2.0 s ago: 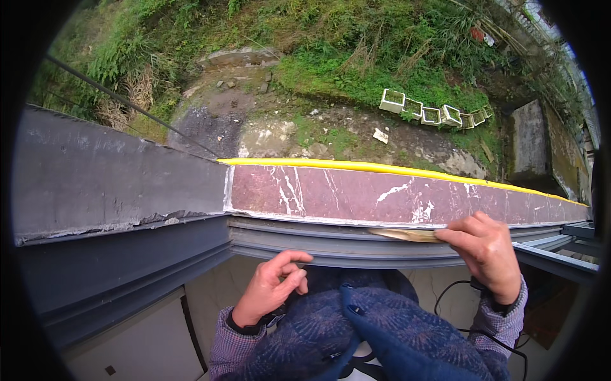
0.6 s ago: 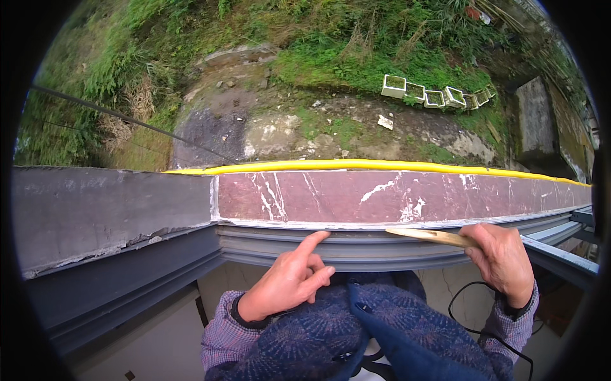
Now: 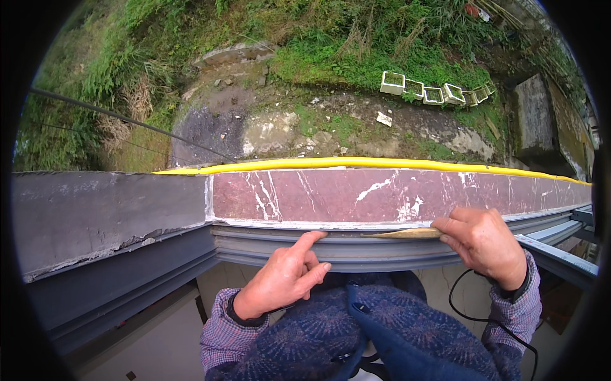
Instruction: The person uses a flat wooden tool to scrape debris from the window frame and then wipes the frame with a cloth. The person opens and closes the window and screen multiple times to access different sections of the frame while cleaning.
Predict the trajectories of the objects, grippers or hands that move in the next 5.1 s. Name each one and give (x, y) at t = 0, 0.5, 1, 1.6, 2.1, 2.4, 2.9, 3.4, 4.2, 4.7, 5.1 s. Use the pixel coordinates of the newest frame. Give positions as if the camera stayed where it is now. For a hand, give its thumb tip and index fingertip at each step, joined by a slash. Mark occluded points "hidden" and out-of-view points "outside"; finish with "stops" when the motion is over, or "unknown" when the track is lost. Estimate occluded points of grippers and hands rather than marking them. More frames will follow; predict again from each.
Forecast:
flat wooden scraper stick: (416, 233) (412, 237) (412, 238) (393, 238) (388, 236) (381, 236) (381, 235) (395, 223) (372, 236) (390, 238) (393, 238)
left hand: (323, 268)/(323, 237) (322, 268)/(320, 236) (322, 264)/(320, 232) (336, 268)/(330, 230) (334, 264)/(328, 229) (331, 264)/(327, 228) (328, 259)/(327, 225) (297, 256)/(300, 221) (316, 257)/(318, 224) (292, 253)/(297, 221) (306, 258)/(312, 230)
right hand: (446, 241)/(439, 228) (449, 246)/(440, 232) (447, 254)/(438, 233) (432, 257)/(421, 236) (426, 253)/(414, 233) (418, 251)/(405, 231) (415, 246)/(405, 231) (434, 235)/(430, 218) (409, 254)/(396, 235) (433, 247)/(426, 233) (433, 253)/(418, 234)

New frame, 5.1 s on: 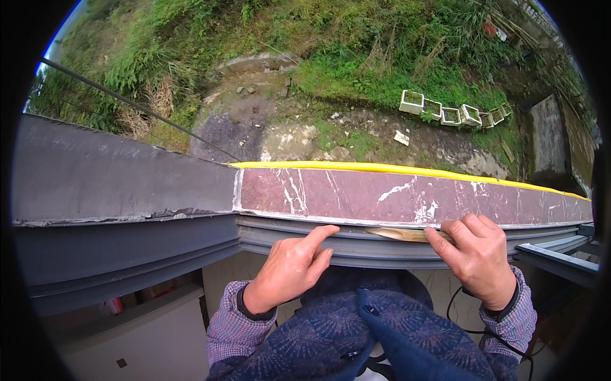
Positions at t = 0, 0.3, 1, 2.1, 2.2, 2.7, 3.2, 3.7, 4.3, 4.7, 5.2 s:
flat wooden scraper stick: (411, 235) (393, 237) (420, 239) (397, 235) (397, 235) (383, 235) (433, 237) (399, 241) (404, 242) (416, 239) (408, 236)
left hand: (327, 253)/(335, 227) (335, 251)/(341, 228) (308, 275)/(316, 252) (328, 253)/(328, 222) (328, 252)/(328, 221) (329, 254)/(335, 221) (299, 248)/(304, 225) (302, 275)/(314, 255) (300, 285)/(317, 261) (300, 276)/(318, 257) (301, 282)/(314, 260)
right hand: (446, 252)/(434, 232) (431, 255)/(417, 235) (456, 255)/(450, 234) (440, 256)/(422, 234) (442, 255)/(424, 233) (423, 253)/(408, 234) (468, 248)/(462, 233) (432, 257)/(422, 241) (443, 251)/(431, 232) (451, 248)/(439, 231) (444, 249)/(433, 231)

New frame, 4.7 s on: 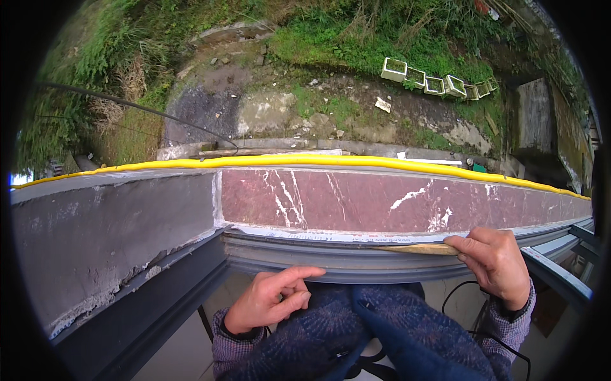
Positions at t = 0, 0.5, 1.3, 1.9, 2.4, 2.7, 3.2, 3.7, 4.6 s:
flat wooden scraper stick: (427, 249) (420, 248) (420, 249) (400, 247) (417, 241) (411, 246) (381, 242) (427, 250) (414, 245)
left hand: (302, 292)/(319, 269) (302, 298)/(315, 273) (342, 269)/(339, 229) (340, 267)/(339, 230) (298, 265)/(291, 223) (303, 274)/(301, 242) (321, 257)/(321, 229) (316, 264)/(316, 225) (345, 264)/(358, 228)
right hand: (463, 259)/(453, 243) (456, 261)/(448, 245) (460, 269)/(449, 250) (439, 265)/(426, 247) (457, 257)/(454, 246) (448, 262)/(439, 248) (424, 259)/(410, 245) (466, 264)/(464, 255) (455, 263)/(443, 248)

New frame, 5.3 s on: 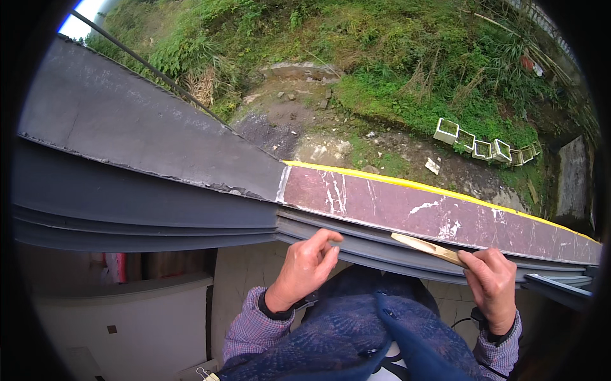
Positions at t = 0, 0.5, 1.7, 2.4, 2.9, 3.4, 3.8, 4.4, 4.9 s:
flat wooden scraper stick: (435, 250) (366, 232) (357, 220) (333, 226) (325, 225) (326, 223) (322, 224) (323, 226) (337, 225)
left hand: (336, 247)/(340, 233) (302, 244)/(295, 220) (299, 256)/(305, 236) (300, 266)/(310, 245) (300, 267)/(311, 246) (300, 266)/(311, 245) stops
right hand: (466, 267)/(461, 252) (405, 253)/(387, 233) (395, 248)/(383, 223) (359, 244)/(356, 230) (354, 250)/(344, 225) (351, 246)/(344, 224) (348, 244)/(341, 223) (350, 253)/(340, 228) (364, 241)/(356, 224)

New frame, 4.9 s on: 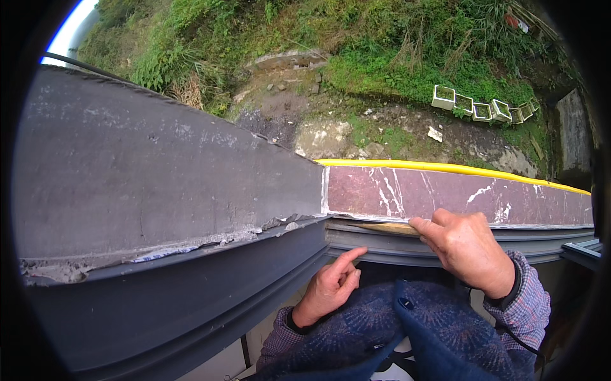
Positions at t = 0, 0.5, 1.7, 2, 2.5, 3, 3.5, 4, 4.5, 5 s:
flat wooden scraper stick: (397, 229) (376, 229) (373, 226) (373, 225) (371, 227) (372, 229) (438, 180) (393, 227) (371, 227) (443, 188)
left hand: (358, 274)/(364, 248) (363, 272)/(369, 245) (358, 277)/(366, 254) (362, 279)/(368, 255) (365, 281)/(369, 257) (365, 282)/(370, 260) (374, 282)/(380, 260) (376, 281)/(380, 259) (372, 280)/(375, 260) (388, 291)/(391, 272)
right hand: (429, 241)/(419, 225) (407, 246)/(399, 228) (411, 247)/(392, 224) (410, 246)/(392, 223) (406, 249)/(389, 226) (410, 249)/(392, 228) (470, 207)/(465, 188) (431, 245)/(414, 225) (408, 248)/(392, 225) (469, 219)/(466, 198)

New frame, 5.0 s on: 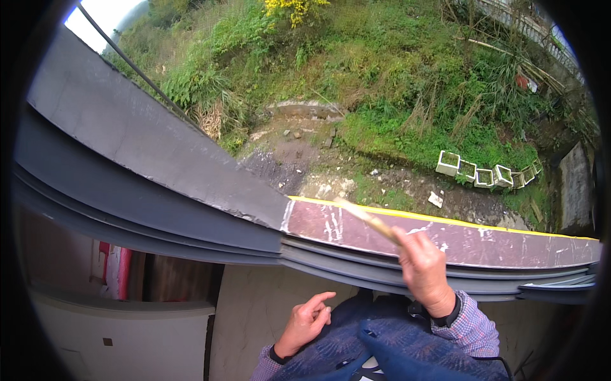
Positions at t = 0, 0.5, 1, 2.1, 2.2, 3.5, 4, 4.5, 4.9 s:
flat wooden scraper stick: (374, 223) (435, 211) (243, 289) (140, 270) (139, 269) (118, 248) (118, 231) (122, 211) (124, 200)
left hand: (328, 310)/(333, 294) (324, 320)/(325, 317) (244, 347)/(241, 339) (149, 309)/(150, 308) (146, 304)/(147, 305) (91, 262)/(94, 260) (90, 243)/(93, 244) (90, 222)/(93, 222) (93, 207)/(94, 208)
right hand: (400, 252)/(393, 232) (455, 239)/(454, 223) (257, 299)/(257, 292) (142, 269)/(143, 267) (141, 268)/(141, 267) (118, 246)/(118, 245) (119, 231)/(119, 228) (122, 213)/(123, 211) (123, 203)/(124, 201)

